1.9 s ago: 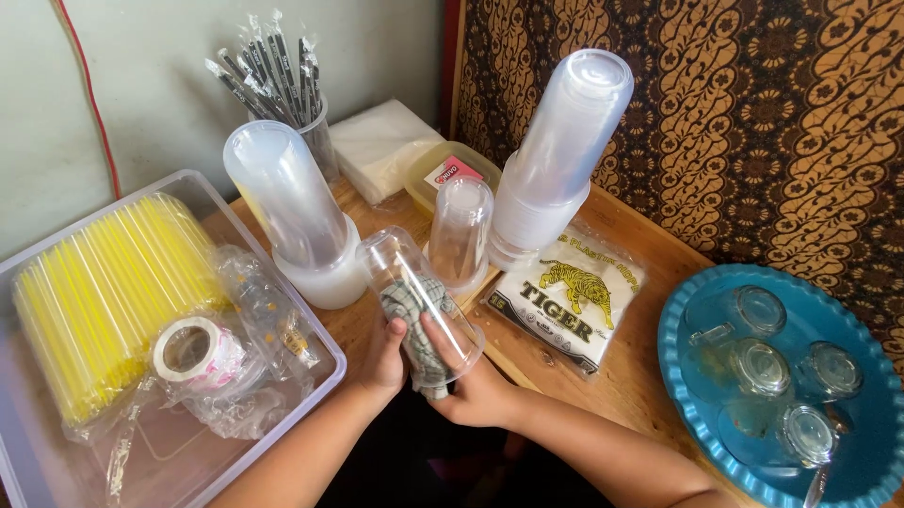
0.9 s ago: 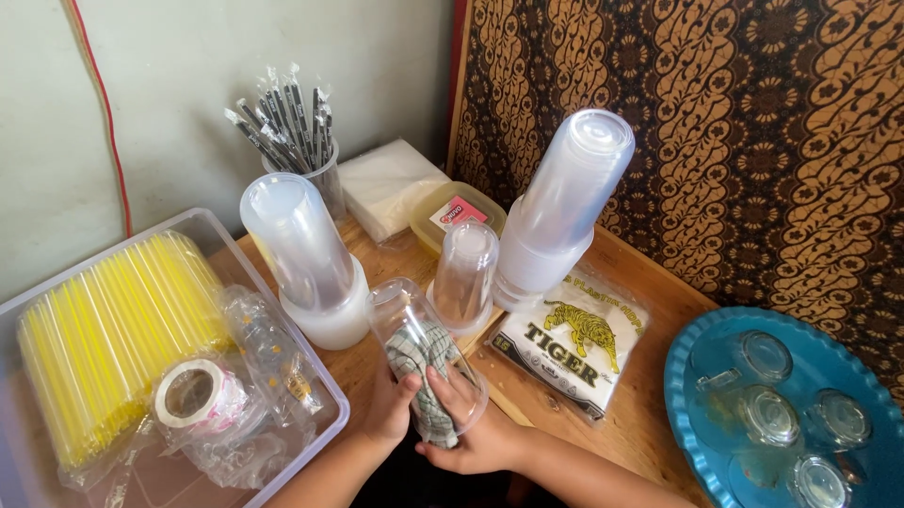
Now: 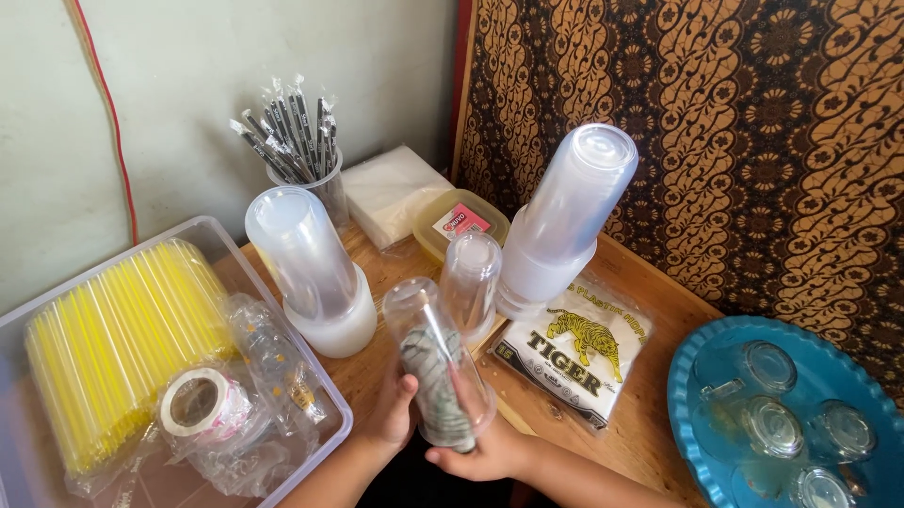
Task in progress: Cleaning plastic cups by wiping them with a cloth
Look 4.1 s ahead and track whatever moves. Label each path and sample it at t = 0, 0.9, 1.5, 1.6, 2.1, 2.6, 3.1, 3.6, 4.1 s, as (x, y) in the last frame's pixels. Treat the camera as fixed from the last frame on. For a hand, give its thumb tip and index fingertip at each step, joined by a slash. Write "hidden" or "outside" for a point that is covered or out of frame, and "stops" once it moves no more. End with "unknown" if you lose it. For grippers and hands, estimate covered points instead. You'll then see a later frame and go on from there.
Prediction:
clear plastic cup: (435, 358) (432, 357) (434, 356) (439, 356) (432, 351) (414, 346) (398, 353) (409, 351) (414, 346)
green and white checkered cloth: (438, 389) (445, 391) (437, 371) (443, 381) (435, 378) (428, 369) (453, 415) (475, 469) (456, 394)
left hand: (410, 382)/(435, 344) (417, 382)/(438, 327) (436, 383)/(434, 339) (423, 393)/(427, 338) (444, 389)/(441, 340) (425, 382)/(399, 327) (399, 383)/(385, 331) (392, 381)/(403, 325) (403, 372)/(416, 326)
right hand: (427, 453)/(437, 361) (448, 447)/(451, 362) (426, 423)/(429, 378) (442, 434)/(448, 374) (437, 433)/(440, 367) (428, 439)/(433, 368) (464, 420)/(438, 386) outside/(466, 444) (467, 443)/(440, 409)

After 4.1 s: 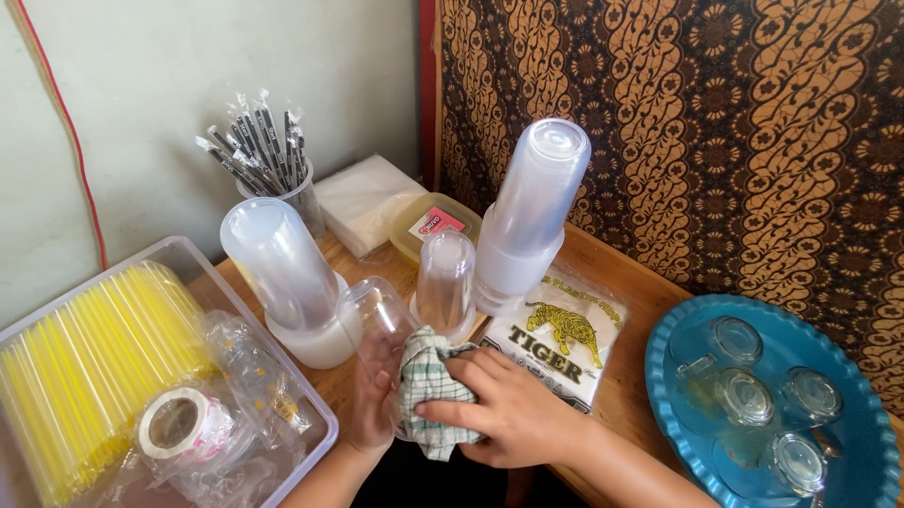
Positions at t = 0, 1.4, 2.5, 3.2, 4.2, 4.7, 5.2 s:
clear plastic cup: (393, 349) (399, 359) (409, 352) (406, 352) (415, 350) (405, 358) (408, 359)
green and white checkered cloth: (435, 391) (459, 364) (474, 363) (468, 361) (477, 362) (465, 375) (466, 369)
left hand: (383, 375)/(393, 329) (402, 381)/(397, 326) (396, 395)/(404, 324) (416, 393)/(404, 334) (416, 396)/(414, 328) stops
right hand: (450, 438)/(420, 407) (450, 396)/(458, 365) (458, 390)/(471, 366) (456, 390)/(467, 358) (458, 393)/(476, 363) (453, 406)/(473, 356) (457, 402)/(470, 344)

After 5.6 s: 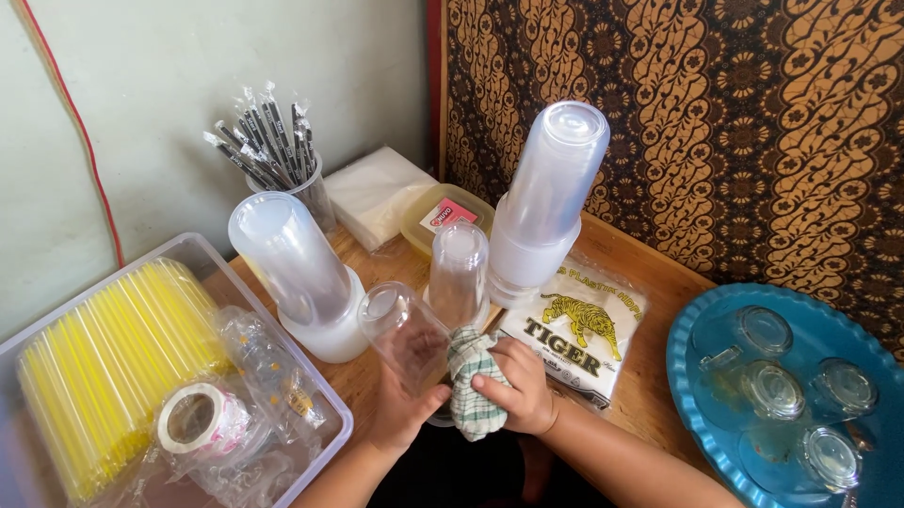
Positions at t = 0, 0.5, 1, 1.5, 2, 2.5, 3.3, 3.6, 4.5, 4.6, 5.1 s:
clear plastic cup: (414, 350) (419, 355) (416, 357) (422, 353) (418, 359) (419, 352) (418, 363) (415, 367) (446, 381) (443, 381) (457, 378)
green and white checkered cloth: (475, 382) (480, 362) (475, 375) (484, 370) (478, 367) (481, 370) (474, 362) (492, 363) (482, 391) (481, 392) (504, 384)
left hand: (445, 387)/(410, 323) (418, 392)/(414, 315) (434, 397)/(406, 326) (423, 390)/(407, 323) (432, 398)/(420, 326) (425, 384)/(410, 327) (427, 398)/(412, 327) (421, 396)/(411, 323) (471, 393)/(435, 333) (470, 394)/(438, 335) (478, 405)/(446, 342)
right hand: (473, 406)/(476, 377) (467, 395)/(479, 344) (465, 403)/(476, 362) (469, 395)/(486, 359) (469, 393)/(478, 348) (471, 402)/(484, 363) (466, 400)/(464, 336) (509, 411)/(479, 332) (498, 460)/(468, 376) (496, 494)/(466, 382) (496, 437)/(493, 333)

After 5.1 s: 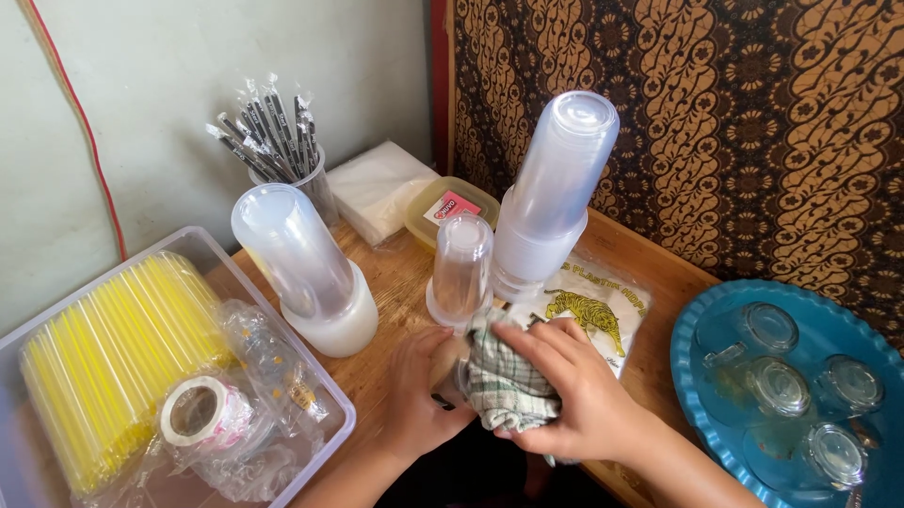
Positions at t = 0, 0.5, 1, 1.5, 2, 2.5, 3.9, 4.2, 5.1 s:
clear plastic cup: (460, 373) (461, 366) (464, 373) (474, 387) (467, 384) (466, 381) (464, 391) (463, 397) (453, 421)
green and white checkered cloth: (508, 378) (515, 382) (513, 403) (511, 398) (504, 399) (509, 397) (484, 422) (487, 438) (518, 411)
left hand: (481, 400)/(450, 337) (480, 391)/(444, 333) (477, 396)/(445, 337) (487, 399)/(465, 351) (480, 403)/(466, 350) (484, 396)/(461, 345) (474, 407)/(463, 354) (482, 423)/(472, 372) (429, 419)/(497, 389)
right hand: (501, 431)/(497, 327) (512, 419)/(502, 336) (525, 442)/(488, 408) (523, 425)/(496, 372) (508, 441)/(481, 393) (510, 424)/(490, 370) (508, 480)/(469, 433) (508, 493)/(468, 433) (506, 397)/(505, 333)

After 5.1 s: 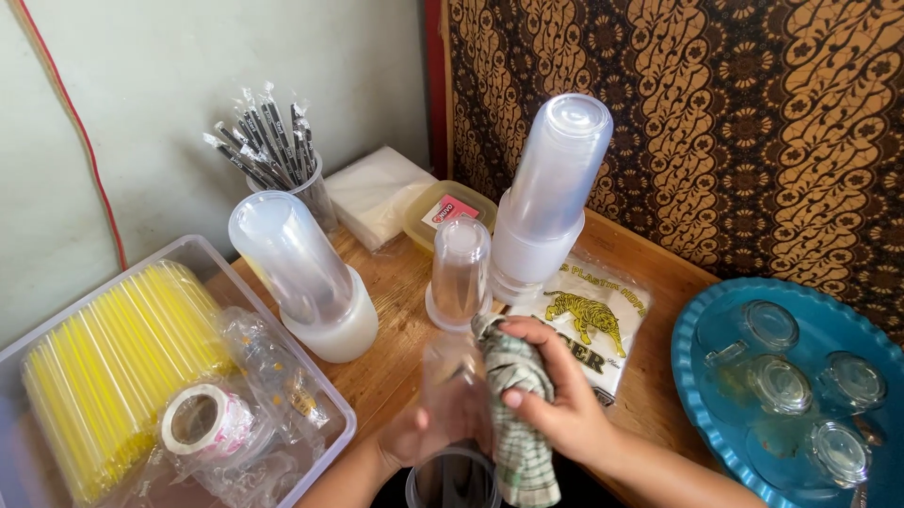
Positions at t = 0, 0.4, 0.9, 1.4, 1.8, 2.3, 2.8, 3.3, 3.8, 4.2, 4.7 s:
clear plastic cup: (453, 421) (452, 386) (454, 391) (448, 382) (441, 376) (397, 237) (444, 238) (445, 261) (454, 271) stops
green and white checkered cloth: (518, 409) (483, 415) (493, 414) (493, 396) (536, 408) (552, 440) (562, 434) stops
left hand: (430, 419)/(497, 388) (438, 383)/(464, 346) (451, 403)/(466, 347) (456, 402)/(456, 332) (457, 400)/(434, 332) (469, 258)/(381, 206) (503, 250)/(431, 210) (495, 273)/(428, 236) (499, 284)/(438, 244) (493, 283)/(432, 247) (502, 283)/(443, 243)
right hand: (506, 396)/(504, 332) (469, 425)/(468, 375) (474, 411)/(475, 361) (473, 398)/(478, 333) (517, 387)/(503, 322) (522, 422)/(499, 378) (531, 411)/(506, 372) stops

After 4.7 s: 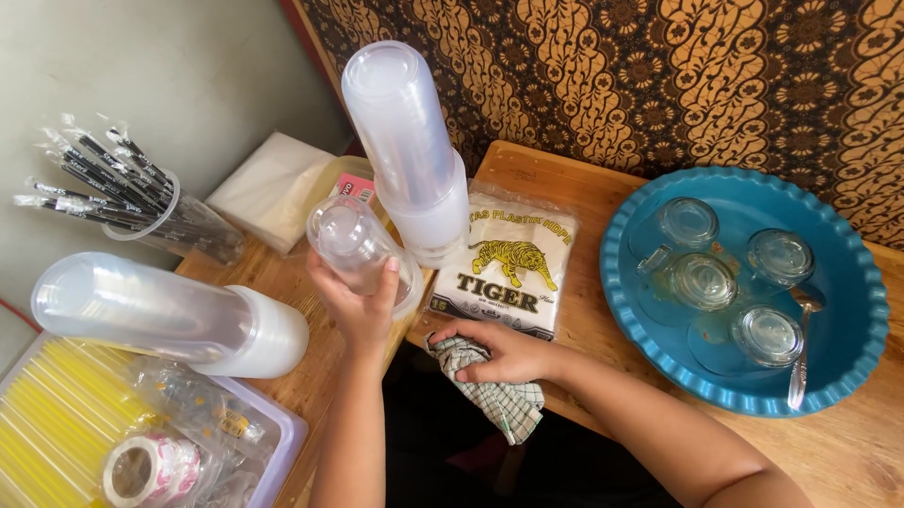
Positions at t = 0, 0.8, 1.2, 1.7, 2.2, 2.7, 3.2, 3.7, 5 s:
green and white checkered cloth: (492, 389) (493, 390) (492, 392) (476, 396) (341, 417) (308, 385) (319, 368) (316, 373) (326, 368)
left hand: (399, 259)/(323, 235) (401, 256)/(327, 235) (403, 263)/(306, 241) (368, 470)/(340, 433) outside (247, 325)/(168, 280) (245, 333)/(167, 283) (239, 335)/(157, 287) (234, 335)/(140, 278)
right hand: (457, 375)/(434, 341) (456, 374)/(432, 339) (454, 376)/(432, 340) (449, 374)/(427, 381) (300, 401)/(312, 398) (235, 376)/(247, 289) (231, 370)/(231, 280) (231, 371)/(230, 289) (244, 374)/(233, 287)

